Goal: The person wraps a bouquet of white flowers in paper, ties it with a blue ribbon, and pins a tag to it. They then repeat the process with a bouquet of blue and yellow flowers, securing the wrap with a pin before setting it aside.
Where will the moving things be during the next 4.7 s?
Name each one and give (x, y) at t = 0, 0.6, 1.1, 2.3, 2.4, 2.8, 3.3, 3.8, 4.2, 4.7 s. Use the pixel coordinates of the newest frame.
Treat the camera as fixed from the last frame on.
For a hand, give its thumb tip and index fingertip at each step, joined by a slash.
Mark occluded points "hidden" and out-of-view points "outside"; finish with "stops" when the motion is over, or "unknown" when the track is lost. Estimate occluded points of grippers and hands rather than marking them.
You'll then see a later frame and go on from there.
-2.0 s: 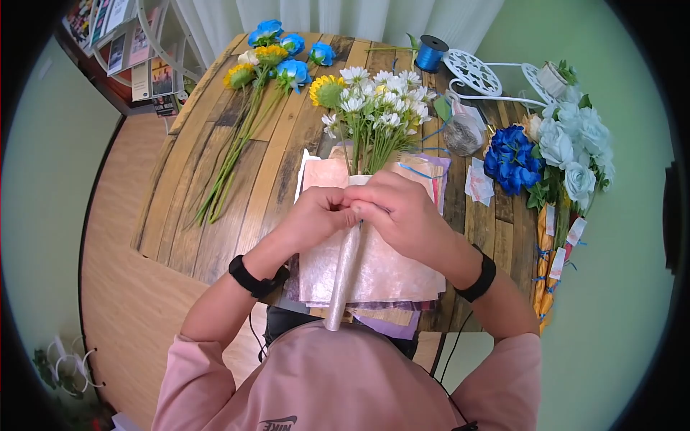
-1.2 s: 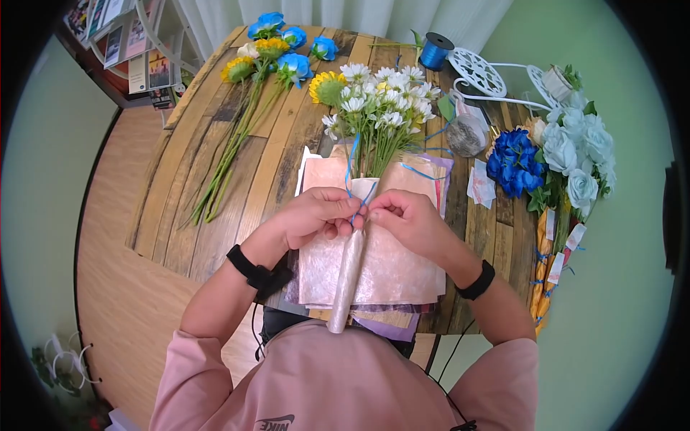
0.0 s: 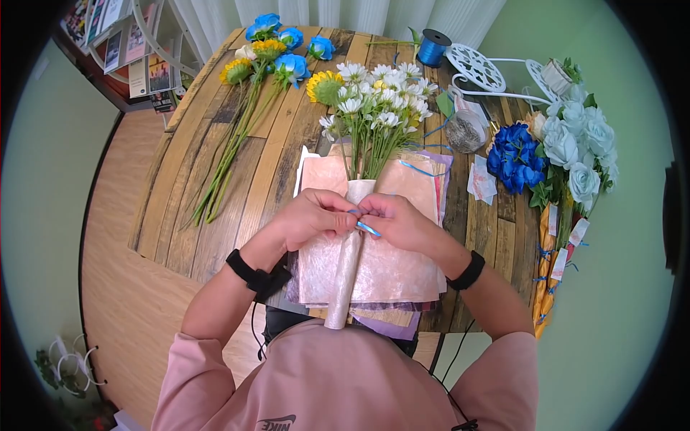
blue ribbon piece: (360, 220) (354, 217) (354, 214) (348, 208) (348, 208) (347, 210) (348, 211) (346, 210) (352, 209) (354, 211)
left hand: (353, 216)/(356, 218) (350, 214)/(346, 206) (347, 212)/(346, 205) (340, 205)/(342, 199) (340, 205)/(342, 198) (338, 205)/(341, 197) (342, 207)/(340, 201) (331, 212)/(318, 211) (349, 203)/(345, 208) (352, 202)/(345, 201)
right hand: (357, 221)/(355, 223) (360, 213)/(352, 207) (358, 214)/(355, 216) (352, 209)/(355, 212) (352, 209)/(355, 209) (359, 195)/(352, 194) (357, 199)/(357, 206) (377, 202)/(381, 202) (378, 205)/(382, 206) (375, 212)/(382, 210)

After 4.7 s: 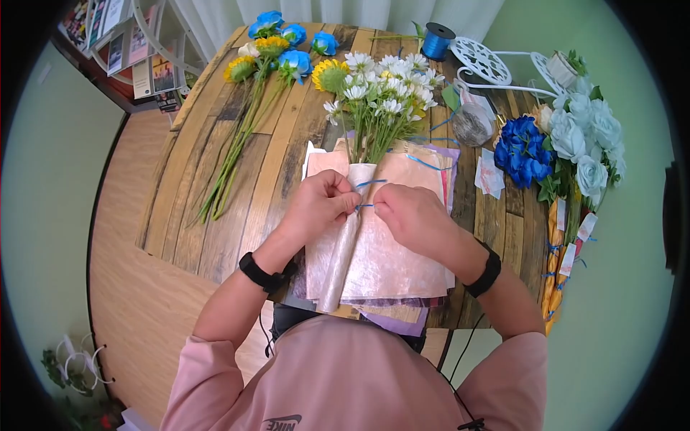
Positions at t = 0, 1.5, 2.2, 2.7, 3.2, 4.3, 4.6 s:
left hand: (358, 196)/(351, 196) (350, 205)/(350, 197) (347, 205)/(345, 201) (342, 196)/(346, 185) (344, 194)/(341, 191) (332, 209)/(334, 197) (278, 176)/(274, 169)
right hand: (382, 206)/(389, 204) (361, 205)/(356, 199) (360, 200)/(356, 199) (362, 202)/(358, 201) (360, 196)/(349, 194) (372, 189)/(371, 193) (387, 178)/(384, 173)

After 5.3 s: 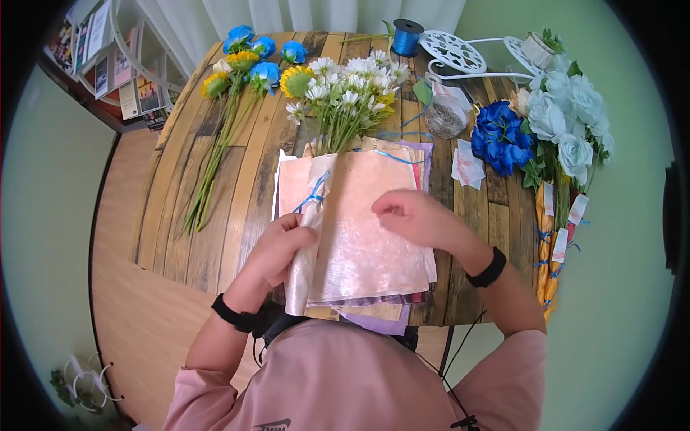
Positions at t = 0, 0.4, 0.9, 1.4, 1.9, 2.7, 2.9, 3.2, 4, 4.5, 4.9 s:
blue ribbon piece: (399, 159) (398, 159) (415, 164) (369, 245) (346, 304) (311, 266) (296, 273) (270, 265) (275, 251) (283, 249) (283, 253)
left hand: (316, 235)/(313, 222) (309, 258)/(315, 252) (301, 252)/(311, 255) (292, 234)/(316, 243) (297, 236)/(320, 240) (285, 245)/(304, 243) (287, 246)/(296, 233) (307, 262)/(307, 234) (289, 237)/(311, 248) (299, 238)/(319, 249) (298, 248)/(308, 252)
right hand: (383, 220)/(377, 213) (404, 157)/(406, 153) (435, 135)/(429, 132) (398, 191)/(392, 191) (328, 248)/(315, 225) (361, 266)/(353, 265) (338, 271)/(330, 263) (290, 248)/(276, 242) (326, 240)/(311, 231) (292, 256)/(278, 247) (339, 258)/(348, 257)

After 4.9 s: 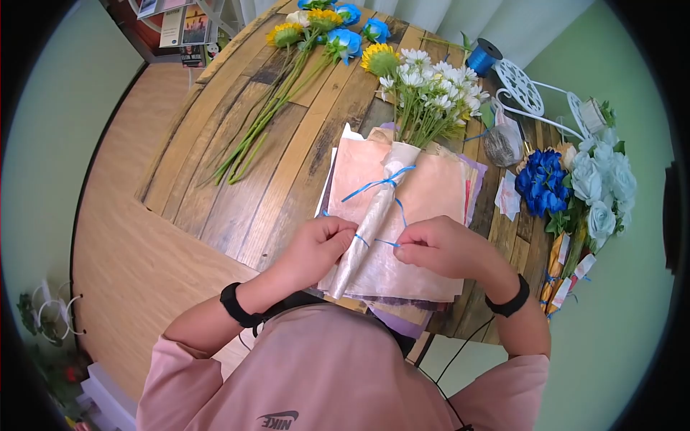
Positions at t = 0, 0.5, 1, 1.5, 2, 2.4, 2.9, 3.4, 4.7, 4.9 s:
paper-wrapped bouquet of white flowers: (405, 148) (406, 153) (410, 159) (411, 158) (410, 160) (418, 156) (427, 162) (428, 160) (425, 146) (426, 145)
blue ribbon piece: (365, 240) (378, 238) (383, 239) (373, 242) (374, 247) (383, 245) (409, 240) (415, 239) (395, 237) (392, 236)
left hand: (354, 233)/(359, 239) (355, 242)/(371, 235) (379, 235)/(380, 228) (357, 234)/(355, 184) (372, 233)/(374, 225) (361, 214)/(362, 217) (400, 243)/(399, 240) (413, 242)/(406, 249) (388, 230)/(396, 224) (387, 231)/(394, 226)
right hand: (403, 255)/(405, 255) (387, 251)/(380, 239) (385, 247)/(384, 225) (385, 232)/(373, 239) (408, 236)/(397, 230) (429, 258)/(413, 248) (420, 266)/(407, 249) (438, 221)/(431, 205) (402, 233)/(389, 225) (400, 232)/(391, 224)

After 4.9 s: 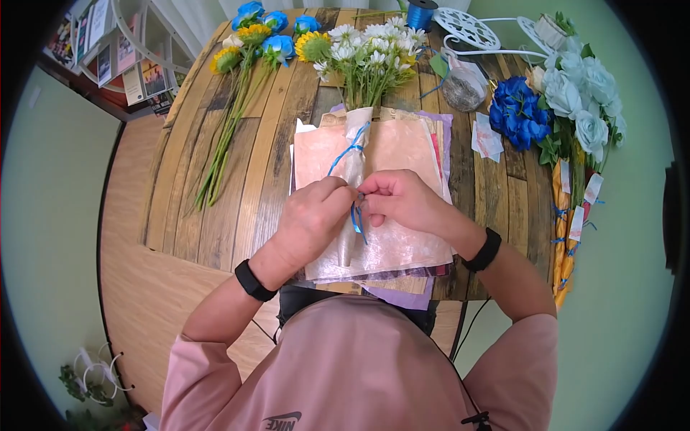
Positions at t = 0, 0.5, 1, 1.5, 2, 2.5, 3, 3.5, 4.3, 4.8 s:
left hand: (347, 206)/(350, 199) (335, 217)/(328, 211) (337, 187)/(335, 192) (345, 187)/(341, 196) (358, 213)/(358, 209) (349, 195)/(354, 206) (345, 211)/(339, 199) (342, 206)/(334, 202) (341, 207)/(342, 198) (345, 205)/(343, 200)
right hand: (364, 204)/(355, 199) (401, 193)/(398, 195) (386, 192)/(381, 195) (393, 195)/(389, 196) (364, 191)/(360, 187) (355, 208)/(358, 202) (353, 203)/(351, 198) (355, 206)/(356, 208) (357, 209)/(357, 208) (355, 202)/(357, 208)

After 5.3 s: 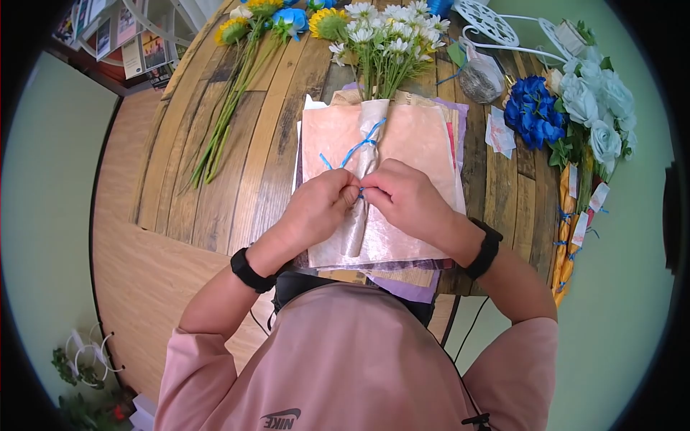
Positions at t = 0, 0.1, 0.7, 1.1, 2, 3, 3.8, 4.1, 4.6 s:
blue ribbon piece: (368, 140) (368, 140) (368, 140) (368, 140) (368, 140) (368, 140) (375, 126) (372, 135) (374, 134)
left hand: (355, 189)/(353, 188) (356, 190)/(354, 189) (355, 202)/(353, 192) (355, 199)/(353, 189) (353, 204)/(350, 197) (330, 212)/(323, 207) (377, 140)/(357, 126) (379, 129)/(381, 132) (380, 140)/(374, 141)
right hand: (370, 193)/(369, 186) (370, 191)/(371, 187) (366, 191)/(370, 197) (366, 189)/(369, 198) (370, 192)/(363, 186) (380, 183)/(378, 176) (405, 207)/(399, 191) (425, 176)/(424, 170) (486, 183)/(481, 181)

